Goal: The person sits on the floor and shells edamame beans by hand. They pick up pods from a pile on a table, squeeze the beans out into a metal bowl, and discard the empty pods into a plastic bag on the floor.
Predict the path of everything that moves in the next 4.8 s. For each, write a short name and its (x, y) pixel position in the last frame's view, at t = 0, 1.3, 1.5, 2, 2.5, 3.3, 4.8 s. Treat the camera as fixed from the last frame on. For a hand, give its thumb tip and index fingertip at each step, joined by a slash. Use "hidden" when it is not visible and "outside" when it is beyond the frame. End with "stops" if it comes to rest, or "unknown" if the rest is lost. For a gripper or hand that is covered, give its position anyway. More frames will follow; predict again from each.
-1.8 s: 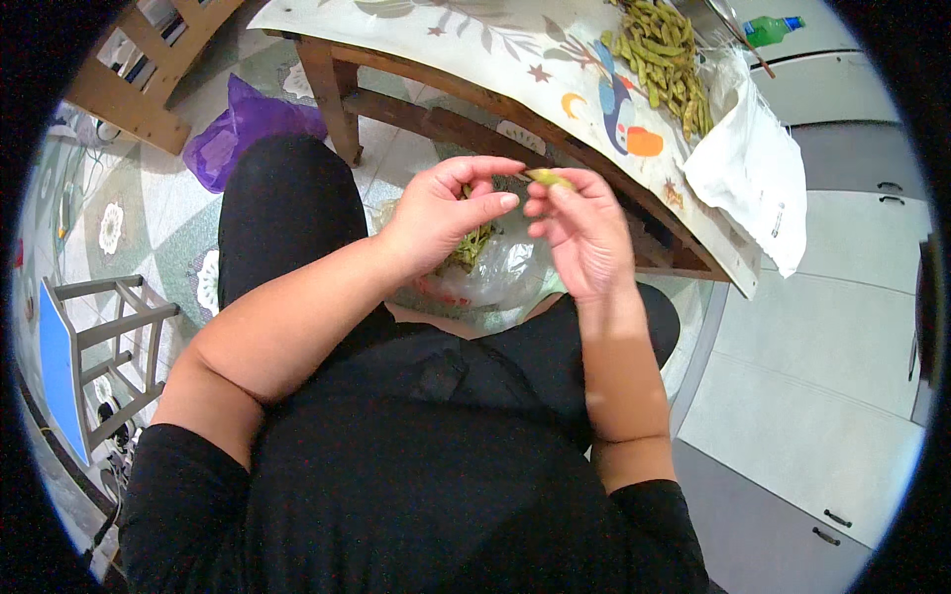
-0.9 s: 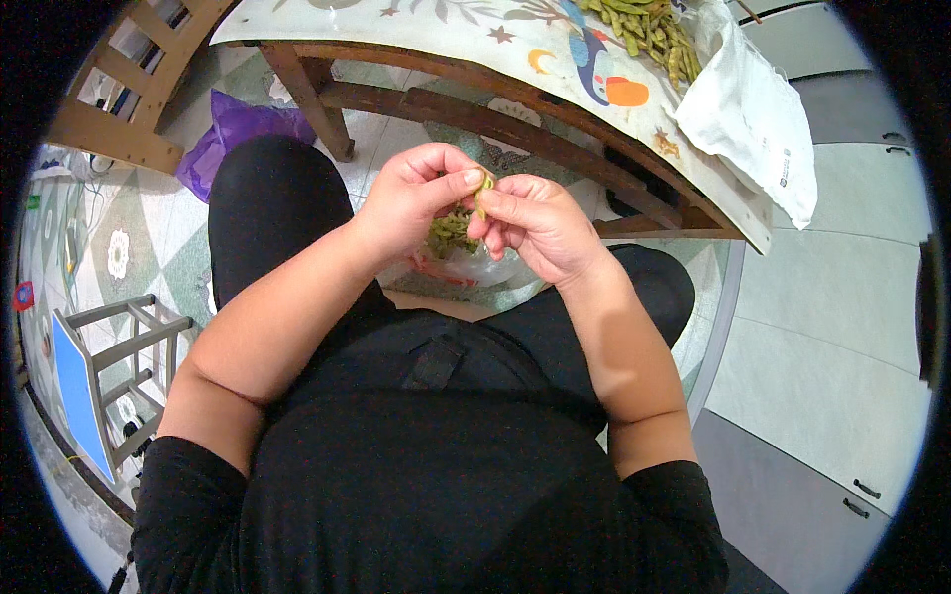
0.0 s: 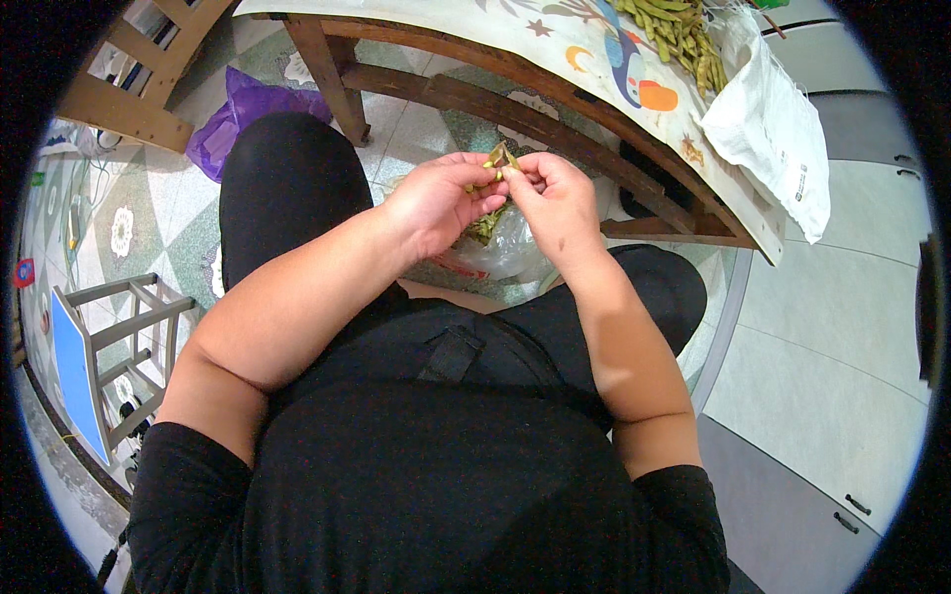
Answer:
green edamame pod: (501, 160) (510, 173) (532, 164) hidden hidden hidden hidden
green edamame pod: hidden hidden hidden hidden (668, 50) (512, 166) (516, 181)
handful of shelled edamame beans: (471, 187) (480, 188) (481, 187) (472, 168) hidden hidden hidden
left hand: (489, 164)/(498, 162) (495, 159)/(516, 156) (495, 158)/(515, 153) (466, 144)/(483, 154) (479, 143)/(484, 171) (510, 158)/(519, 138) (517, 169)/(527, 167)
right hand: (508, 174)/(511, 174) (520, 164)/(514, 163) (541, 154)/(539, 148) (556, 147)/(557, 155) (662, 53)/(679, 66) (525, 183)/(517, 180) (527, 180)/(514, 204)

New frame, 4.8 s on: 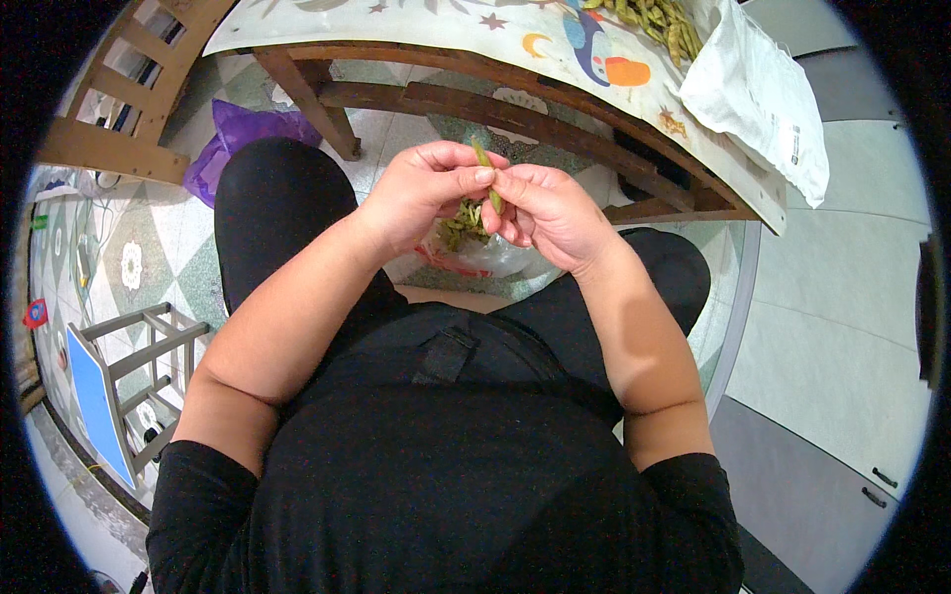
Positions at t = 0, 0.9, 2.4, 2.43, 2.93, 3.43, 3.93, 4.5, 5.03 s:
green edamame pod: (489, 177) (485, 178) (479, 164) (478, 164) (469, 161) (474, 159) (474, 159) (475, 154) hidden
handful of shelled edamame beans: hidden hidden (465, 195) (466, 197) (453, 187) (460, 190) (461, 194) (456, 198) (437, 187)
left hand: (488, 165)/(500, 162) (485, 171)/(483, 172) (468, 155)/(481, 164) (470, 157)/(482, 165) (459, 159)/(474, 164) (471, 156)/(480, 162) (469, 160)/(474, 165) (466, 165)/(481, 165) (449, 149)/(462, 151)
right hand: (499, 175)/(490, 200) (489, 182)/(479, 199) (492, 166)/(488, 174) (492, 166)/(489, 175) (487, 180)/(490, 174) (492, 161)/(491, 171) (494, 162)/(491, 166) (487, 170)/(489, 164) (508, 161)/(513, 159)

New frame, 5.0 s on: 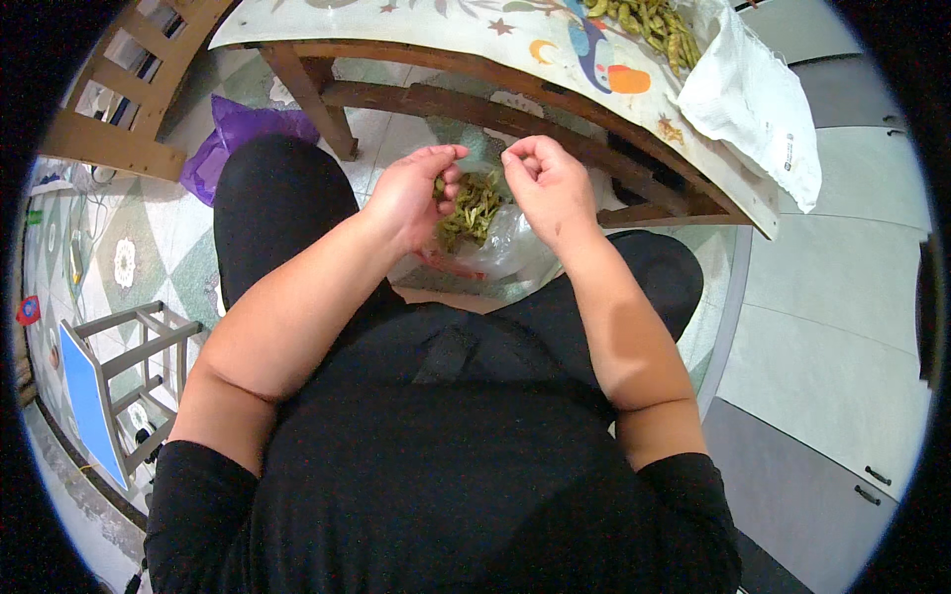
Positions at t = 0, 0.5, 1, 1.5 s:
handful of shelled edamame beans: (440, 187) (448, 187) (451, 184) (401, 136)
left hand: (453, 150)/(466, 152) (456, 142)/(466, 168) (468, 146)/(477, 160) (410, 91)/(426, 101)
right hand: (511, 163)/(515, 162) (617, 23)/(615, 16) (637, 19)/(631, 12) (580, 130)/(580, 117)

